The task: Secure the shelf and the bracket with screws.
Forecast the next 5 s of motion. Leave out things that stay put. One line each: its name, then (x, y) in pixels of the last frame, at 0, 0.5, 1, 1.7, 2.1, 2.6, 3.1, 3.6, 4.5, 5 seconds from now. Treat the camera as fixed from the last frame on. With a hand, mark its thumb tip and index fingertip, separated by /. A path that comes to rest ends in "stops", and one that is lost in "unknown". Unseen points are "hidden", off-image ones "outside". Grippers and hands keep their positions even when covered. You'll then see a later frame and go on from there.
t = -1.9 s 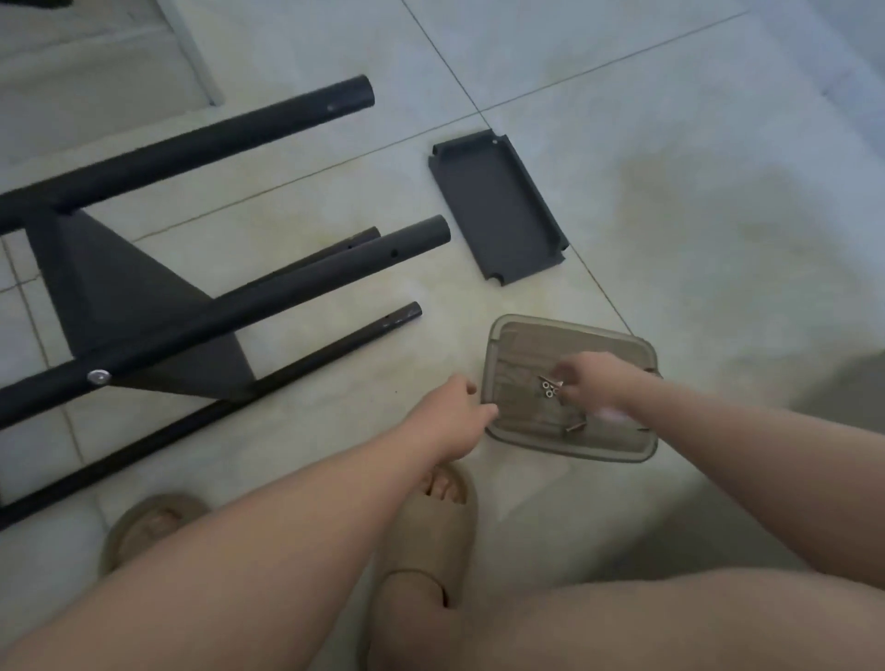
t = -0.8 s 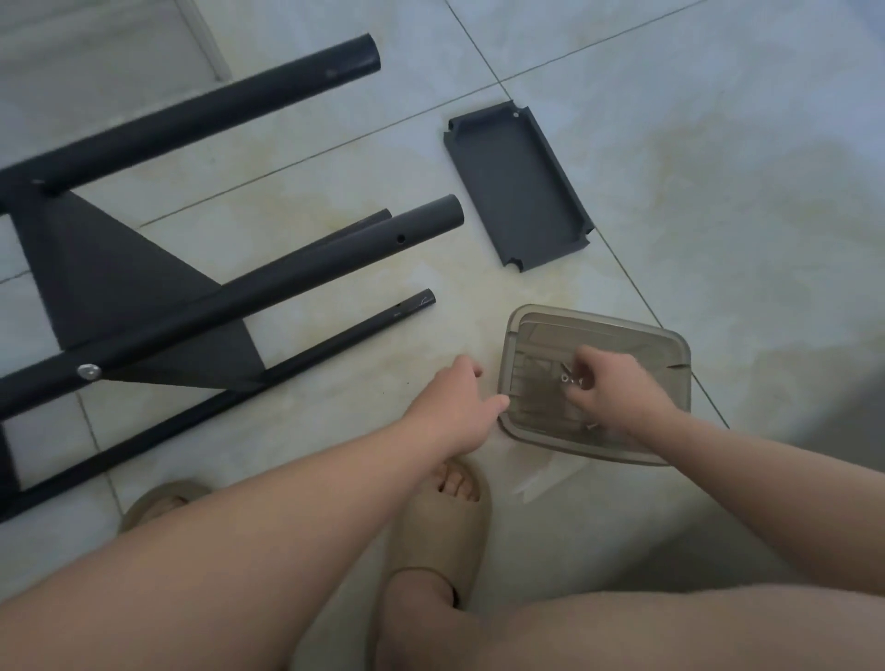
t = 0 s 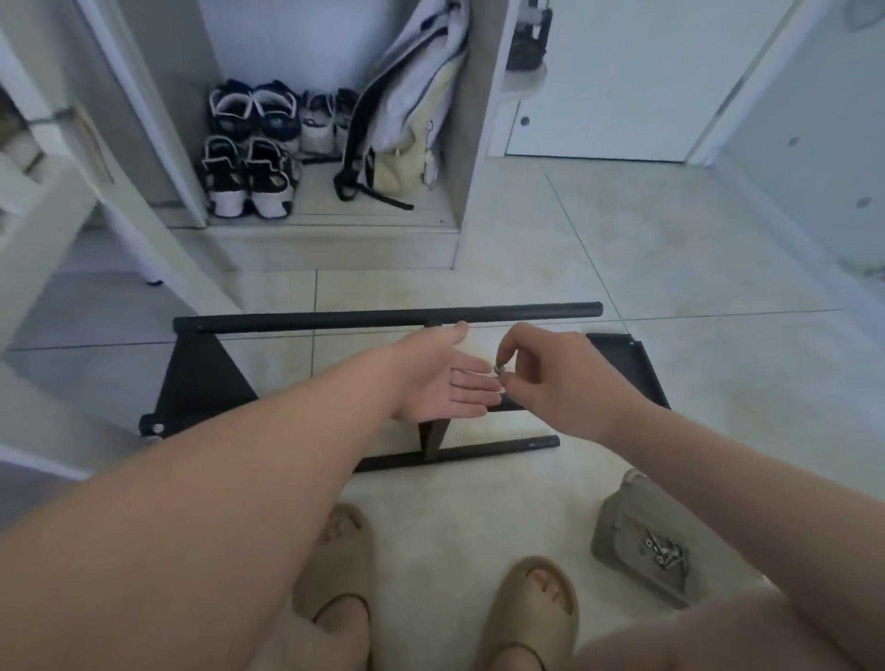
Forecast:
black metal shelf rack: (431, 429) (431, 429) (427, 359) (491, 373) stops
small silver nut: (498, 369) (397, 369) hidden hidden hidden hidden hidden hidden hidden hidden
left hand: (464, 327)/(487, 378) (407, 350)/(427, 366) (440, 368)/(419, 399) (495, 383)/(475, 413) (494, 385)/(470, 414) (494, 385)/(469, 409) (498, 387)/(482, 417) (458, 421)/(477, 428) (470, 416)/(483, 416) (478, 418)/(489, 417)
right hand: (505, 375)/(505, 371) (458, 342)/(453, 332) (457, 412)/(483, 412) (506, 440)/(529, 424) (486, 430)/(519, 427) (492, 428)/(515, 422) (494, 424)/(485, 357) stops

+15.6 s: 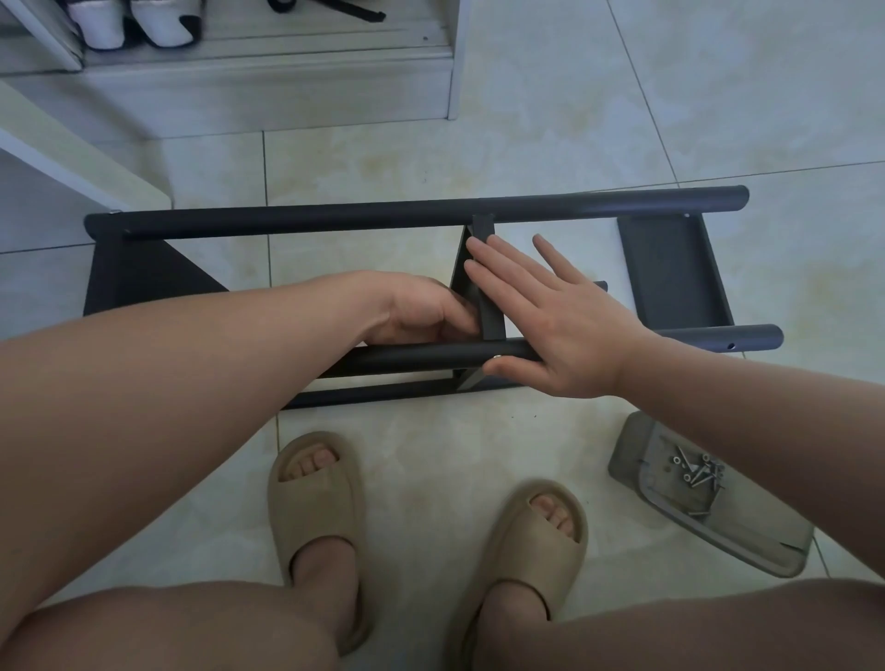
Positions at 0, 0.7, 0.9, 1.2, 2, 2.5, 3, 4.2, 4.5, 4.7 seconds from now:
left hand: (471, 343)/(489, 353) (476, 342)/(493, 354) (476, 345)/(491, 356) (473, 343)/(490, 349) (475, 339)/(491, 350) (471, 346)/(495, 348) (471, 343)/(490, 329) (475, 343)/(489, 347) stops

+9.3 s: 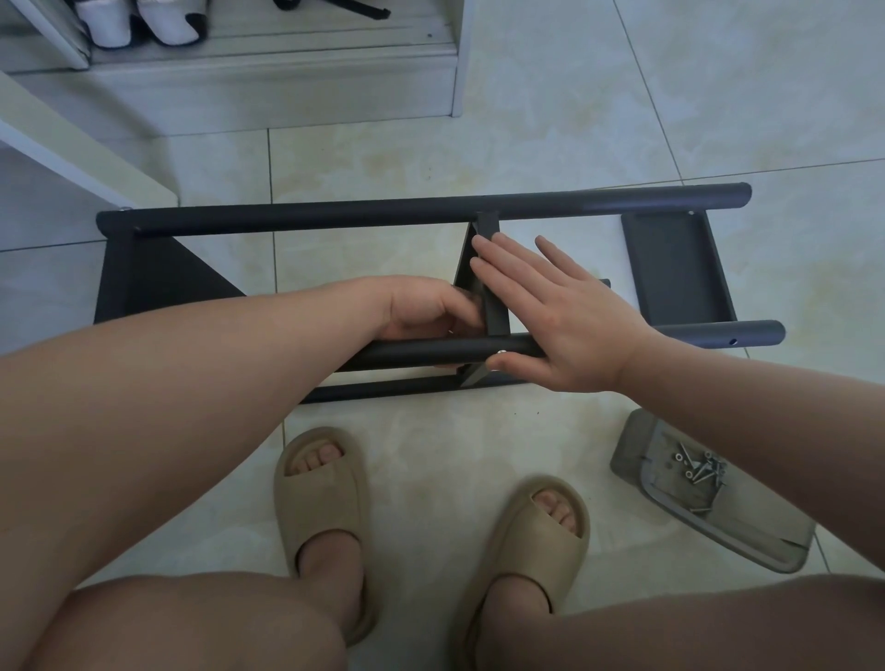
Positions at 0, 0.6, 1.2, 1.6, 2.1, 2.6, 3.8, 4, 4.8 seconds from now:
black metal shelf rack: (485, 292) (486, 292) (475, 322) (461, 354) (434, 328) (429, 296) (424, 296) (423, 293) (413, 272)
left hand: (484, 334)/(497, 340) (476, 339)/(490, 340) (436, 380)/(407, 371) (377, 302)/(374, 299) (353, 221)/(359, 200) (358, 193)/(366, 182) (444, 356)/(434, 370) (441, 355)/(432, 370) (430, 337)/(418, 358)
right hand: (486, 351)/(483, 256) (485, 351)/(482, 257) (480, 363)/(472, 263) (613, 287)/(579, 248) (525, 243)/(520, 174) (472, 212)/(485, 165) (491, 408)/(486, 392) (492, 398)/(490, 387) (491, 357)/(483, 336)

